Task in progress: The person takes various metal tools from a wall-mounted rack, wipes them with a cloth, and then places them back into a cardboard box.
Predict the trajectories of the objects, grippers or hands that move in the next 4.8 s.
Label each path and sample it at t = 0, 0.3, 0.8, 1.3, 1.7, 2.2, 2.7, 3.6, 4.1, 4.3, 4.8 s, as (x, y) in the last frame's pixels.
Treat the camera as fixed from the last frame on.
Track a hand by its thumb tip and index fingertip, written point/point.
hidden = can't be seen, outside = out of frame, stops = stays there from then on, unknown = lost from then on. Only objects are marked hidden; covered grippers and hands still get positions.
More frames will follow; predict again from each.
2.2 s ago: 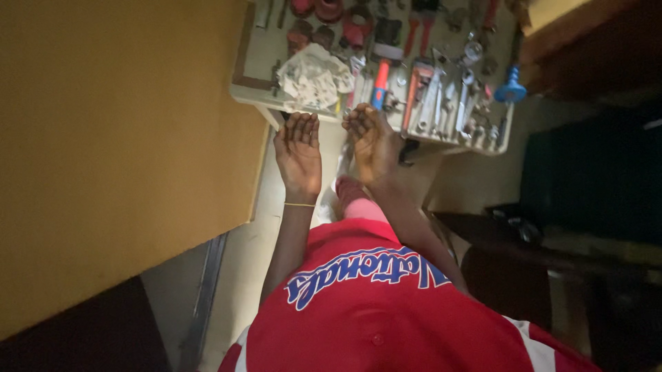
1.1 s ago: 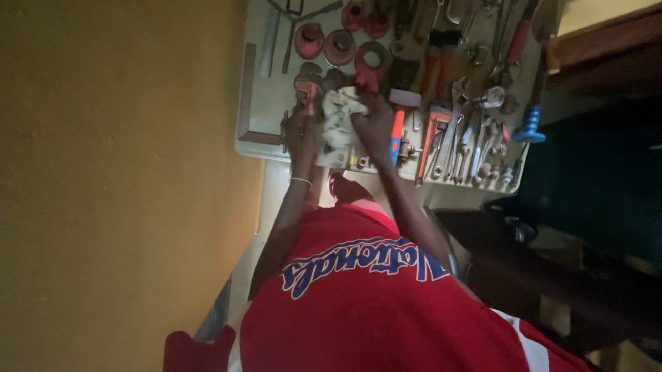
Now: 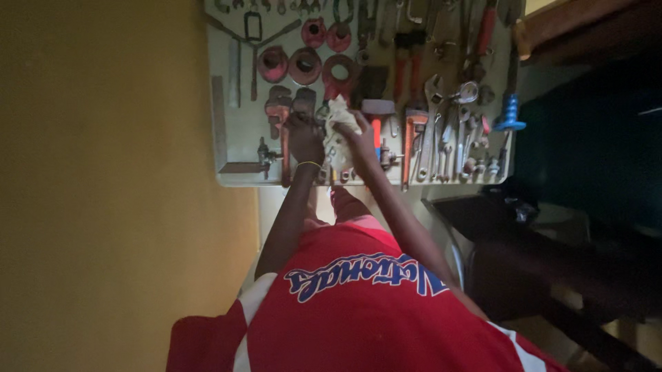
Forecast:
white stained cloth: (339, 130) (339, 132) (340, 108) (340, 50) (321, 61) (335, 93) (310, 104) (287, 111) (286, 147) (263, 125) (267, 124)
dark rusty pipe wrench: (303, 110) (306, 106) (309, 109) (304, 126) (301, 139) (297, 144) (296, 150) (283, 170) (263, 136) (258, 137) (246, 138)
left hand: (317, 127)/(299, 116) (315, 116)/(309, 110) (314, 122)/(304, 113) (317, 147)/(294, 122) (308, 158)/(290, 129) (310, 167)/(285, 141) (314, 164)/(304, 160) (272, 143)/(291, 143) (249, 138)/(275, 118) (260, 135)/(277, 116) (257, 142)/(276, 113)
right hand: (336, 126)/(341, 112) (334, 125)/(336, 113) (334, 115)/(340, 95) (342, 41)/(355, 27) (318, 63)/(332, 41) (333, 75)/(353, 62) (304, 93)/(308, 75) (284, 131)/(293, 96) (279, 161)/(276, 130) (258, 142)/(244, 125) (256, 158)/(250, 118)

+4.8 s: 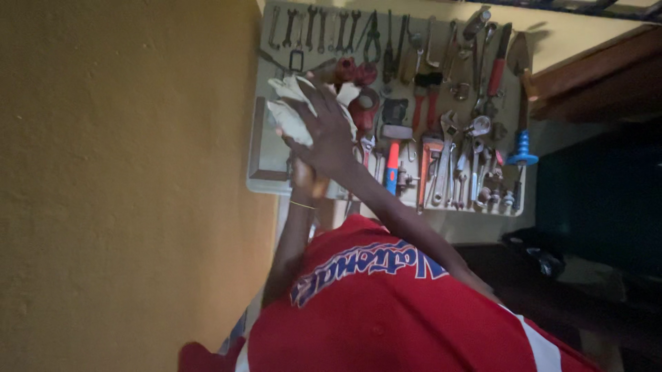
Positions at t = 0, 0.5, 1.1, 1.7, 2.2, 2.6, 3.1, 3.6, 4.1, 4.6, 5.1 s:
white stained cloth: (303, 107) (292, 114) (305, 117) (284, 113) (286, 98) (347, 108) (306, 113) (267, 136) (269, 143) (268, 155) (312, 158)
dark rusty pipe wrench: (283, 129) (272, 126) (282, 109) (258, 116) (265, 122) (272, 134) (270, 125) (246, 112) (244, 116) (239, 123) (240, 138)
left hand: (289, 139)/(308, 118) (271, 127)/(293, 100) (269, 126)/(283, 96) (249, 123)/(266, 103) (241, 117)/(263, 91) (235, 119)/(244, 108) (237, 120)/(241, 96) (231, 106)/(257, 95) (234, 120)/(249, 103) (235, 121)/(245, 107) (200, 137)/(212, 118)
right hand: (290, 139)/(290, 102) (294, 122)/(294, 95) (290, 122)/(300, 93) (281, 148)/(290, 106) (303, 121)/(319, 94) (342, 106)/(356, 75) (310, 117)/(323, 85) (272, 135)/(269, 115) (268, 144)/(263, 124) (264, 149)/(258, 129) (306, 144)/(302, 126)

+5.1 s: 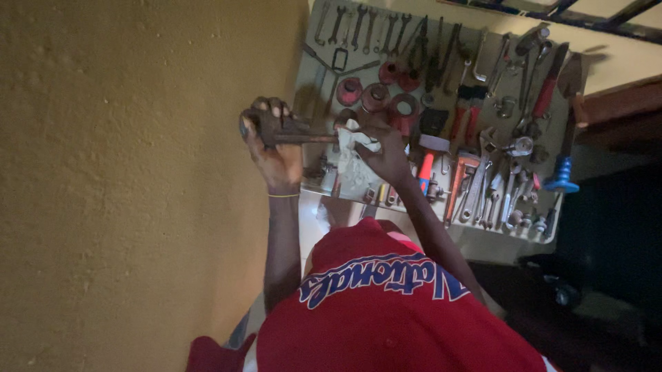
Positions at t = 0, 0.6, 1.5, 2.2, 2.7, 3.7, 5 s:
white stained cloth: (355, 161) (359, 160) (346, 115) (366, 125) (368, 135) (364, 117) (330, 149)
dark rusty pipe wrench: (288, 133) (281, 137) (278, 123) (296, 114) (330, 122) (330, 133) (301, 138)
left hand: (250, 128)/(264, 110) (233, 128)/(247, 113) (226, 124)/(249, 107) (242, 112)/(267, 100) (295, 125)/(305, 100) (270, 144)/(282, 128) (272, 110)/(288, 114)
right hand: (350, 147)/(349, 129) (369, 137)/(374, 117) (364, 129)/(356, 112) (372, 124)/(376, 106) (381, 104)/(380, 93) (399, 107)/(389, 91) (324, 160)/(337, 118)

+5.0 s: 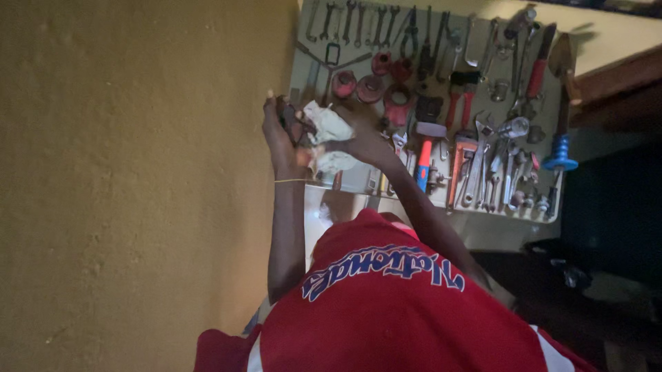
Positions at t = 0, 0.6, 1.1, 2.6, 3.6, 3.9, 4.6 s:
white stained cloth: (329, 134) (299, 126) (337, 118) (322, 89) (367, 106) (359, 155) (364, 167)
dark rusty pipe wrench: (300, 124) (318, 123) (298, 122) (316, 123) (325, 115) (324, 115) (340, 130)
left hand: (270, 97)/(285, 101) (268, 116)/(279, 104) (261, 115)/(276, 109) (337, 138)/(332, 127) (308, 113)/(330, 124) (307, 110)/(330, 131) (326, 132)/(335, 151)
right hand: (324, 145)/(334, 104) (301, 132)/(308, 112) (334, 108)/(338, 101) (323, 103)/(325, 89) (354, 113)/(374, 89) (347, 114)/(345, 100) (352, 138)/(355, 124)

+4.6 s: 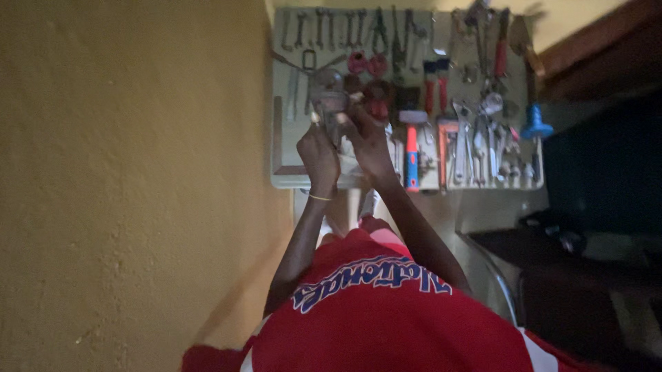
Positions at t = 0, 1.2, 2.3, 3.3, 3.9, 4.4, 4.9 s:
dark rusty pipe wrench: (330, 118) (544, 288) outside outside outside outside outside
left hand: (317, 122)/(328, 140) (536, 276)/(519, 287) outside outside outside outside outside
right hand: (344, 122)/(344, 109) (559, 311)/(561, 299) outside outside outside outside outside

